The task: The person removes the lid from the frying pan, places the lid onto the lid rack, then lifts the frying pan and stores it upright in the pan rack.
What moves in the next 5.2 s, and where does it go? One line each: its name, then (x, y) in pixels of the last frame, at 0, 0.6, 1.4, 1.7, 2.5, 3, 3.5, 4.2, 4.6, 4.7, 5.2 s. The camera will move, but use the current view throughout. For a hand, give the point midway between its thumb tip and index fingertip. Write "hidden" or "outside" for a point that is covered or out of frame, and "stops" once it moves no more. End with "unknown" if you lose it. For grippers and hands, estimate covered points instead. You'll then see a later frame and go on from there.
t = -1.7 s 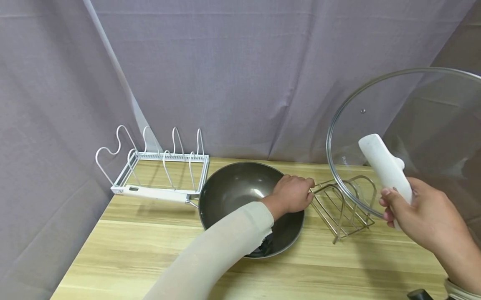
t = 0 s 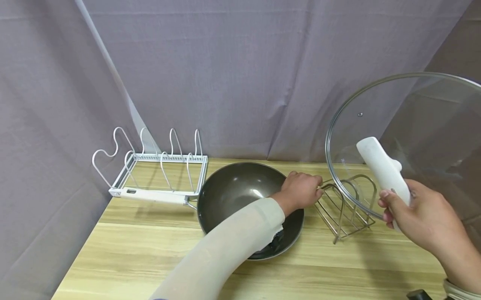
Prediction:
glass lid with white handle: (419, 157) (418, 160) (415, 161) (414, 161) (407, 166) (404, 169) (399, 172) (392, 173) (390, 175) (389, 175) (383, 177)

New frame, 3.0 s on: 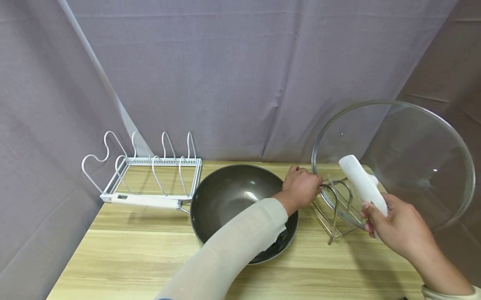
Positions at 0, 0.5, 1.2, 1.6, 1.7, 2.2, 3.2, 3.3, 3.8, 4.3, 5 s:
glass lid with white handle: (394, 168) (388, 172) (382, 173) (380, 174) (379, 174) (374, 177) (371, 178) (371, 178) (373, 179) stops
right hand: (372, 204) (368, 209) (363, 210) (362, 210) (361, 211) (358, 213) (355, 212) (356, 212) (358, 210) (362, 209) (367, 206)

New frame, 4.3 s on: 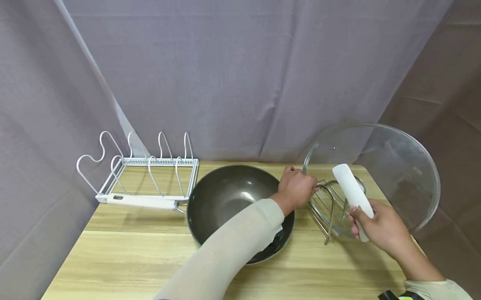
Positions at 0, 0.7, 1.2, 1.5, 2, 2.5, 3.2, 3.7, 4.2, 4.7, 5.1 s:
left hand: (320, 189) (320, 189) (319, 188) (313, 187) (291, 187) (271, 190) (242, 194) (216, 198) (188, 198) (179, 202) (177, 203)
right hand: (358, 209) (363, 206) (367, 203) (369, 205) (369, 205) (366, 200) (335, 204) (318, 206) (305, 212) (297, 217) (297, 218)

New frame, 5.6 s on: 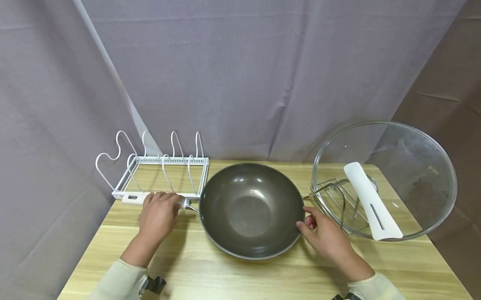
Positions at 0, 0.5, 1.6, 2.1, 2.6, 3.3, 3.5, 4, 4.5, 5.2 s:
dark frying pan with white handle: (252, 211) (252, 210) (253, 208) (254, 207) (255, 203) (256, 202) (256, 203) (256, 201) (257, 198) (257, 195)

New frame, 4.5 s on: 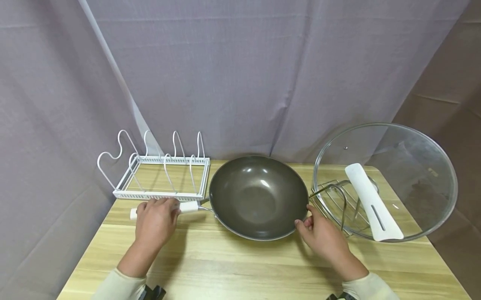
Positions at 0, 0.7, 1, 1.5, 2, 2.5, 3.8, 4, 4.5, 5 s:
dark frying pan with white handle: (259, 198) (259, 195) (259, 196) (260, 193) (261, 190) (260, 187) (260, 184) stops
left hand: (188, 207) (182, 205) (179, 208) (182, 211) (186, 214) (189, 215) (194, 219) stops
right hand: (310, 211) (309, 211) (304, 218) (304, 214) (307, 207) (308, 200) (305, 203) (306, 200) (303, 205) (300, 213)

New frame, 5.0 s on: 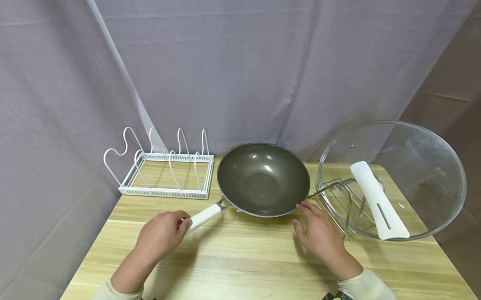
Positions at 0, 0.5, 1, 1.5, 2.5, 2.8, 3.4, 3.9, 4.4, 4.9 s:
left hand: (199, 220) (206, 223) (209, 223) (212, 224) (221, 228) (223, 230) (225, 229) (229, 232) (232, 233) (233, 233)
right hand: (304, 211) (306, 208) (307, 206) (308, 203) (310, 198) (310, 197) (310, 196) (310, 194) (310, 192) (305, 199)

